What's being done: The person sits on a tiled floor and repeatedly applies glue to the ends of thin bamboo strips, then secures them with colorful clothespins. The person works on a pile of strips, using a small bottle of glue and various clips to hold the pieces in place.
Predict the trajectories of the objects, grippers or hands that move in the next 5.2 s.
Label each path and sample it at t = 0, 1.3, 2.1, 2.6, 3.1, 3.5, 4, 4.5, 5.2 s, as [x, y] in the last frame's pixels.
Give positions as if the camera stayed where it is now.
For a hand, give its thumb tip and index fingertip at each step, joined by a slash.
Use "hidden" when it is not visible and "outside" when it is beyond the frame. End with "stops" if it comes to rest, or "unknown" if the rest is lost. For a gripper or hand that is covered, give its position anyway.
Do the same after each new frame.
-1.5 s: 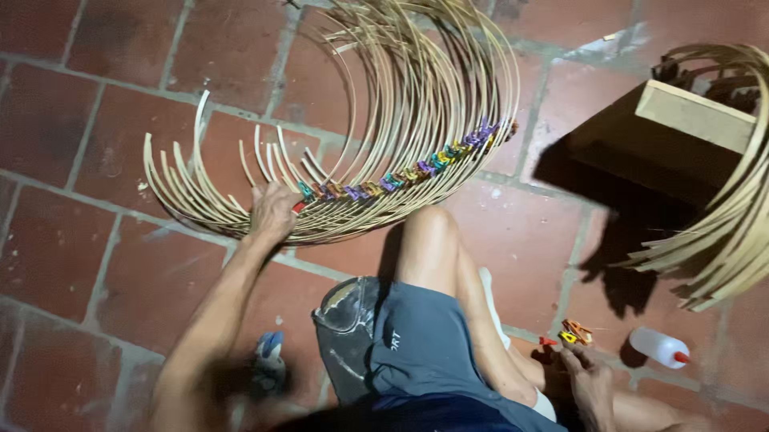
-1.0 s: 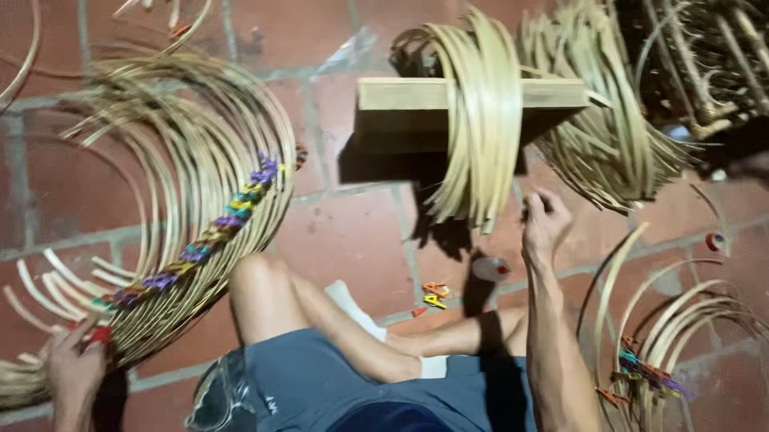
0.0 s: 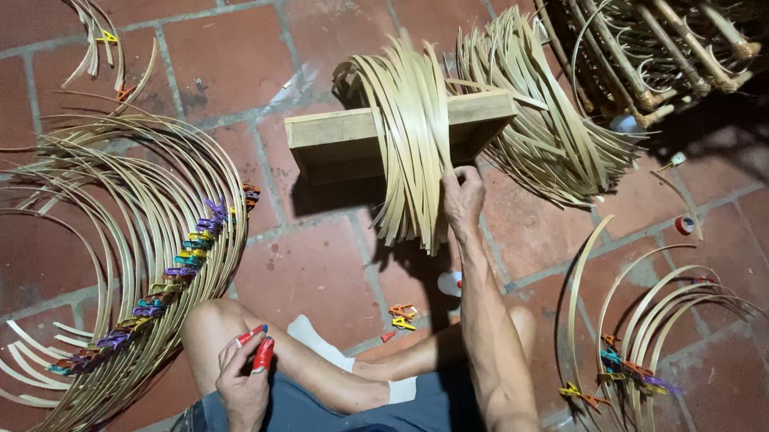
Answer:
thin curved bamboo strip: [446, 150] [330, 166] [257, 186] [329, 185] [324, 186] [361, 201] [416, 204] [420, 197] [318, 235]
thin curved bamboo strip: hidden [262, 210] [191, 363] [312, 331] [310, 320] [308, 327] [346, 354] [346, 351] outside
left hand: [270, 347]/[260, 331] [61, 96]/[87, 88] outside/[18, 143] [290, 372]/[286, 342] [305, 368]/[308, 342] [323, 371]/[327, 343] [346, 407]/[318, 359] [336, 407]/[319, 361] outside/[346, 369]
right hand: [447, 172]/[451, 175] [396, 333]/[393, 324] [355, 330]/[357, 324] [328, 243]/[333, 242] [308, 286]/[318, 280] [339, 339]/[336, 314] [368, 312]/[373, 287] [370, 334]/[369, 303] [376, 385]/[359, 341]

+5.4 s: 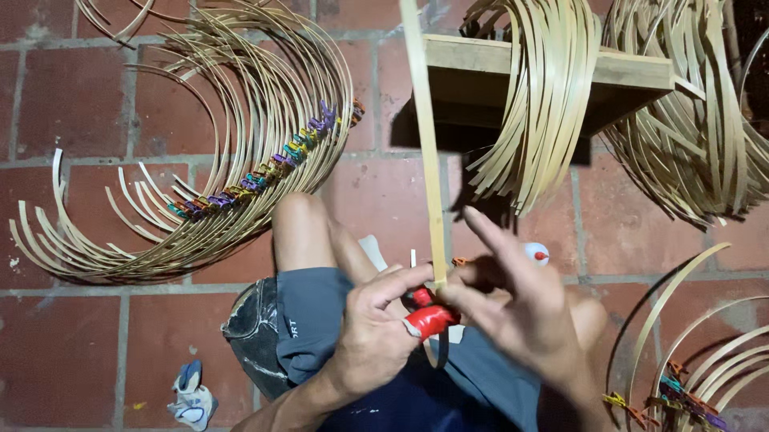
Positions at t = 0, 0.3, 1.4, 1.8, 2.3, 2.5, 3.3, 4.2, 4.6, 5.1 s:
white glue bottle with red nozzle: [535, 254] [535, 254] [549, 282] [545, 290] [547, 283] [545, 280] [539, 249] stops
thin curved bamboo strip: [428, 138] [431, 136] [450, 135] [458, 142] [468, 143] [467, 143] [439, 150] [482, 148] [513, 157] [472, 156]
thin curved bamboo strip: [442, 348] [444, 351] [443, 344] [448, 353] [452, 355] [452, 354] [439, 337] [448, 358] [447, 369] [439, 345]
orange clothespin: [466, 264] [466, 264] [466, 264] [466, 264] [466, 264] [466, 264] [466, 264] [501, 315] [501, 327] [486, 294]
left hand: [441, 316]/[444, 273] [442, 318]/[445, 278] [458, 318]/[457, 260] [464, 321]/[459, 257] [471, 322]/[468, 263] [469, 321]/[466, 263] [436, 299]/[440, 260] [462, 334]/[469, 299] [472, 349]/[485, 313] [446, 321]/[457, 286]
right hand: [443, 290]/[469, 206] [448, 309]/[491, 237] [526, 298]/[574, 256] [531, 317]/[553, 257] [537, 318]/[549, 256] [538, 319]/[547, 253] [525, 250]/[551, 244] [529, 322]/[511, 291] [520, 346]/[497, 306] [492, 249]/[489, 252]

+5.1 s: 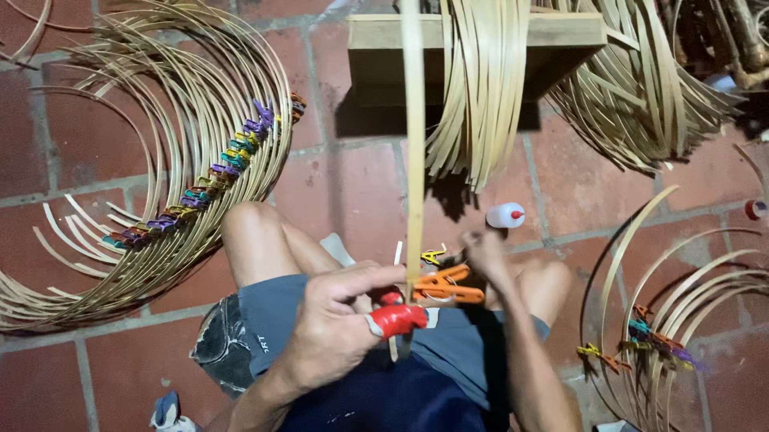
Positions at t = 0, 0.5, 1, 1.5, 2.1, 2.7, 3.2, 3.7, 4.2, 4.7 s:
thin curved bamboo strip: [416, 144] [465, 145] [484, 159] [350, 105] outside outside hidden hidden hidden hidden
thin curved bamboo strip: [401, 348] [397, 362] [373, 344] [348, 325] [208, 294] [146, 280] hidden hidden hidden hidden
orange clothespin: [448, 286] [463, 312] [471, 338] [379, 274] [222, 258] [153, 251] [128, 273] hidden hidden hidden
yellow clothespin: [433, 256] [467, 224] [393, 241] [177, 291] outside [92, 236] [97, 221] stops
bunch of colorful clothespins: [258, 120] [258, 120] [258, 120] [258, 120] [258, 120] [258, 120] [280, 129] [300, 138] [381, 240] [399, 228]
left hand: [407, 322]/[416, 283] [426, 339]/[431, 300] [420, 347]/[423, 336] [326, 297]/[332, 278] outside [117, 277]/[130, 254] [115, 343]/[103, 324] [226, 299]/[215, 285] [338, 230]/[343, 224] [359, 240]/[364, 235]
right hand: [462, 226]/[460, 230] [459, 225]/[474, 210] [397, 318]/[386, 298] [403, 260]/[357, 174] [412, 222]/[412, 215] [324, 145]/[327, 115] [248, 168]/[254, 150] [311, 127]/[319, 144] [407, 225]/[412, 217] [464, 111]/[477, 115]

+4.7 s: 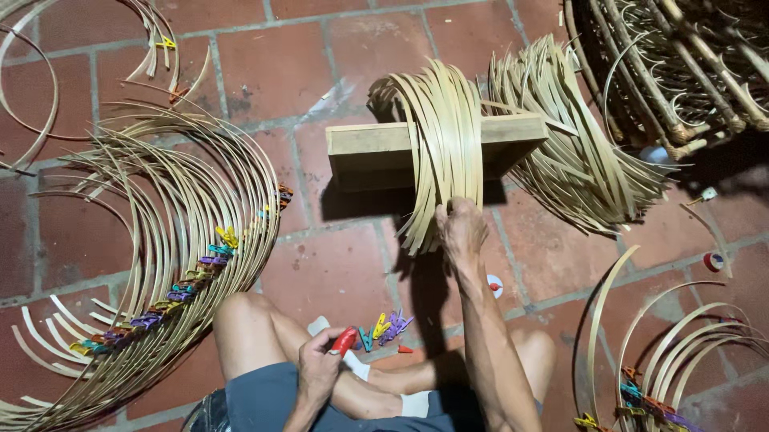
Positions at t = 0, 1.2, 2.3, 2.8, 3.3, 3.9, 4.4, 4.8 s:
thin curved bamboo strip: hidden hidden [491, 92] [388, 190] [453, 81] [363, 189] [363, 188] [376, 204]
thin curved bamboo strip: hidden hidden hidden [311, 224] [256, 331] [337, 324] [353, 327] [351, 323]
left hand: [349, 338]/[353, 331] [349, 341]/[357, 330] [355, 320]/[362, 309] [280, 93]/[307, 97] [196, 183]/[229, 153] [333, 359]/[327, 323] [340, 356]/[333, 319] [342, 365]/[340, 325]
right hand: [438, 206]/[451, 209] [446, 200]/[454, 200] [473, 197]/[476, 195] [405, 364]/[409, 361] [417, 278]/[418, 279] [355, 238]/[360, 238] [349, 249]/[354, 249] [366, 271]/[367, 264]

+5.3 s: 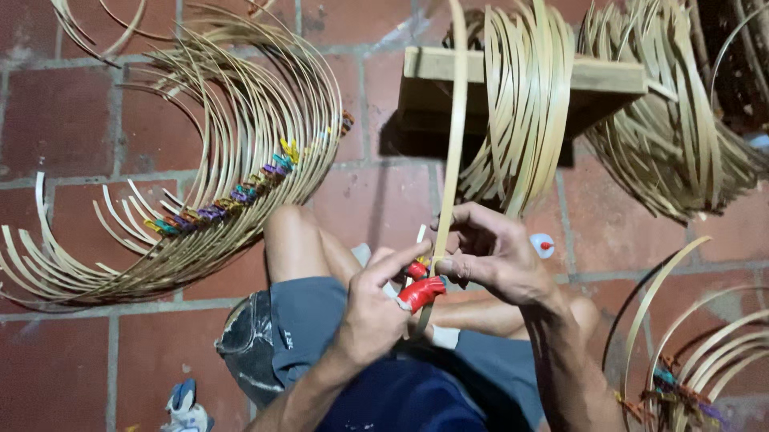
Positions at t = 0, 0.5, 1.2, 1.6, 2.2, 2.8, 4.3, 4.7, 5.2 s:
white glue bottle with red nozzle: [542, 246] [542, 246] [536, 239] [526, 277] [527, 270] [540, 256] [515, 244] stops
thin curved bamboo strip: [457, 126] [427, 142] [428, 136] [451, 149] [456, 151] [451, 152] [464, 169] [465, 163] [470, 171]
thin curved bamboo strip: [422, 322] [431, 325] [433, 335] [439, 343] [444, 344] [442, 343] [428, 354] stops
left hand: [431, 288]/[429, 249] [436, 298]/[436, 261] [440, 307]/[437, 265] [451, 318]/[451, 272] [455, 318]/[456, 272] [449, 316]/[450, 274] [441, 335]/[444, 296] [443, 336]/[451, 292] [438, 336]/[451, 300]
right hand: [440, 260]/[435, 227] [525, 253]/[526, 243] [526, 245]/[555, 225] [519, 318]/[542, 259] [528, 309]/[532, 257] [529, 281]/[559, 236] [491, 324]/[476, 297] [488, 328]/[477, 298] [491, 336]/[477, 303]

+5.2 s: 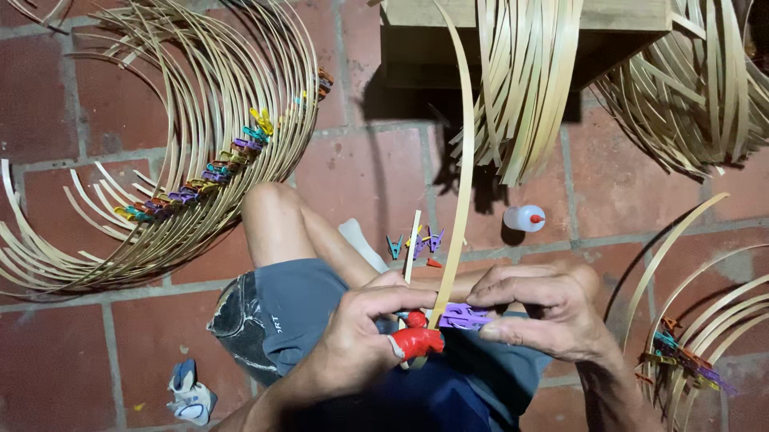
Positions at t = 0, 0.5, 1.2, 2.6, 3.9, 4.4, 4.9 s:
thin curved bamboo strip: [469, 150] [428, 136] [446, 144] outside hidden hidden hidden
thin curved bamboo strip: [416, 364] [402, 342] [378, 262] [18, 148] hidden hidden hidden
purple clothespin: [465, 317] [443, 291] [446, 314] outside hidden hidden hidden
purple clothespin: [435, 240] [468, 240] [518, 241] outside hidden hidden hidden
left hand: [429, 341]/[443, 301] [403, 319]/[412, 277] [414, 333]/[415, 297] outside [135, 236]/[139, 219] [294, 235]/[304, 236] [369, 256]/[376, 262]
right hand: [487, 338]/[474, 300] [453, 228]/[453, 213] [509, 260]/[498, 215] [496, 173]/[495, 153] [531, 170]/[530, 167] [530, 104]/[538, 107] [540, 103]/[549, 93]

